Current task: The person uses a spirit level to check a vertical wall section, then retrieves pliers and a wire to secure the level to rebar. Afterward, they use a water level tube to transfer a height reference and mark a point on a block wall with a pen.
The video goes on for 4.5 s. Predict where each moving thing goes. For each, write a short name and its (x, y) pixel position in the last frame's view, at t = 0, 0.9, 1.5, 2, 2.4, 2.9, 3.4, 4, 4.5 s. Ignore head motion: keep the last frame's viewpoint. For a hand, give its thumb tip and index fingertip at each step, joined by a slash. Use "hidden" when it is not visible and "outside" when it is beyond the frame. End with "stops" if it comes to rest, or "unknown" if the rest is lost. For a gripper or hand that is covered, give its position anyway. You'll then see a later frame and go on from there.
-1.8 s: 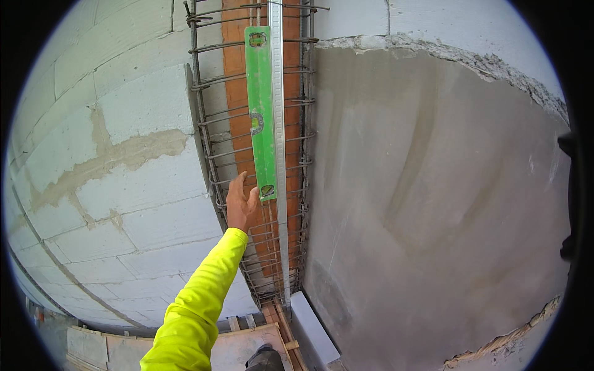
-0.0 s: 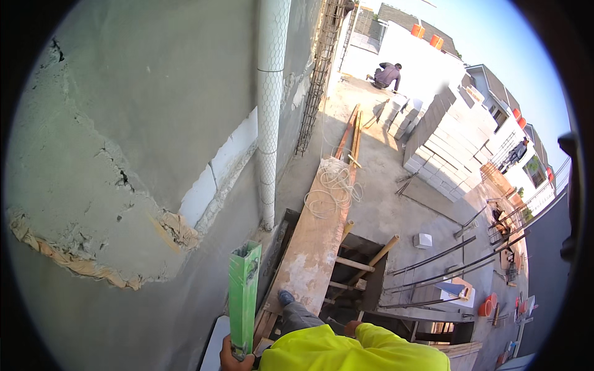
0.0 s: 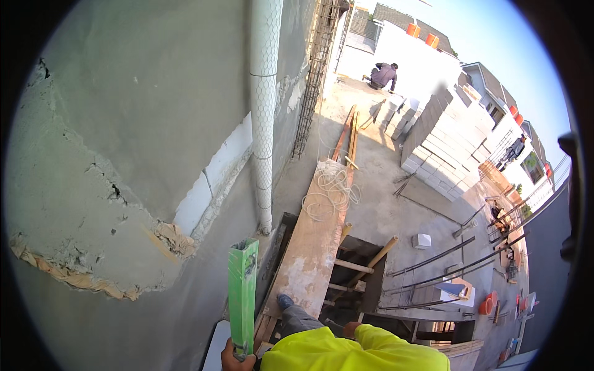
green spirit level: (242, 309) (274, 167) (325, 112) (345, 108) (384, 101) (395, 99) (381, 94) (387, 98) (399, 94)
dark metal pliers: hidden (350, 313) (384, 248) (419, 201) (436, 175) (449, 118) (454, 91) (456, 96) hidden
left hand: (252, 356)/(242, 337) (287, 205)/(286, 187) (329, 131)/(326, 124) (350, 118)/(345, 115) (389, 110)/(386, 109) (400, 106)/(395, 107) (389, 101)/(384, 101) (400, 102)/(392, 104) (412, 107)/(402, 105)
right hand: (346, 337)/(347, 334) (351, 326)/(353, 327) (379, 258)/(382, 260) (382, 261)/(383, 267) (433, 183)/(434, 182) (447, 128)/(449, 127) (456, 101)/(459, 101) (459, 102)/(460, 102) (440, 88)/(440, 87)

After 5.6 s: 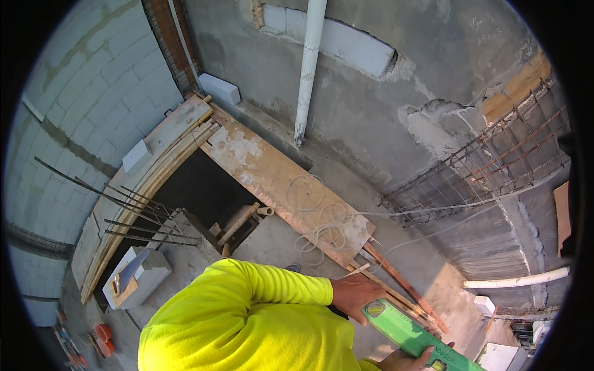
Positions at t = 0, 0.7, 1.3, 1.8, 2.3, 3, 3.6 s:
left hand: (360, 318)/(373, 300) (279, 243)/(275, 246) (336, 238)/(334, 239) (314, 253)/(312, 252) (319, 263)/(315, 262) (253, 287)/(252, 288) (229, 270)/(231, 271)

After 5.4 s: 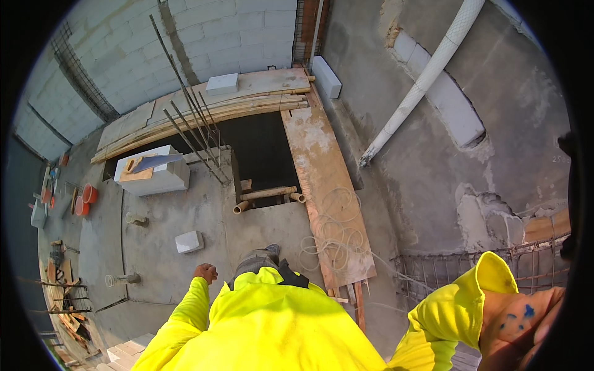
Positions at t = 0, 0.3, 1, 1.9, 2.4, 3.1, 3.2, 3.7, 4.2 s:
left hand: (213, 268)/(216, 269) (215, 269)/(218, 270) (209, 269)/(212, 270) (202, 279)/(205, 280) (220, 258)/(222, 259) (214, 265)/(216, 266) (214, 266)/(217, 266) (213, 267)/(216, 269) (212, 271)/(214, 272)

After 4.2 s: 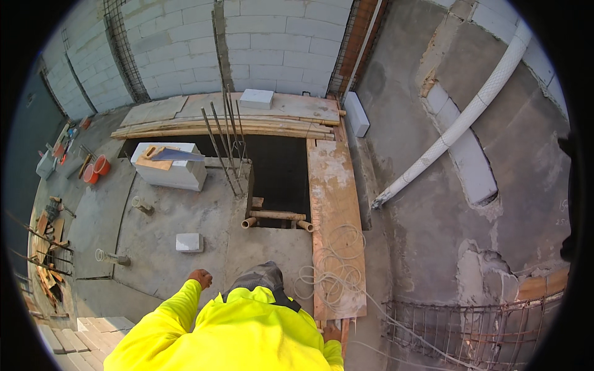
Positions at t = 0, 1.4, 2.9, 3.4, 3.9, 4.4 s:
right hand: (324, 326)/(327, 324) (328, 325)/(326, 325) (336, 319)/(332, 324) (333, 321)/(330, 325) stops

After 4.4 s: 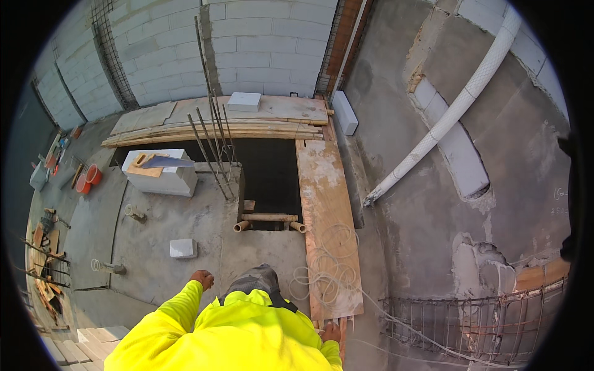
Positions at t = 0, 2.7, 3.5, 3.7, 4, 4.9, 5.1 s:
right hand: (330, 323)/(327, 325) outside/(509, 348) (328, 314)/(335, 310) (384, 324)/(390, 326) (449, 370)/outside outside outside

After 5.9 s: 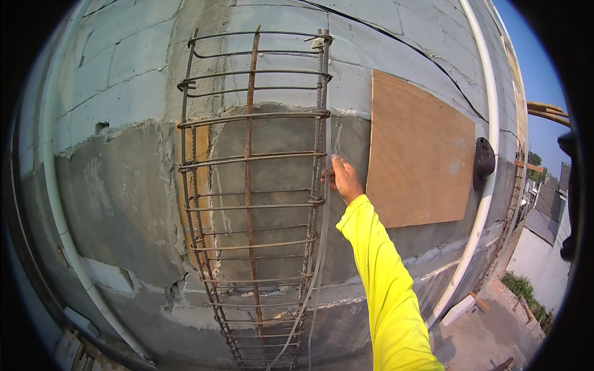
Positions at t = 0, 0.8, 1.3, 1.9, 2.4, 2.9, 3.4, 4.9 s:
clear water level tube: (328, 181) (348, 157) (338, 110) (269, 366) hidden hidden hidden hidden
right hand: (336, 155)/(329, 158) (342, 94)/(337, 94) (351, 52)/(345, 59) (278, 362)/(252, 342) unknown

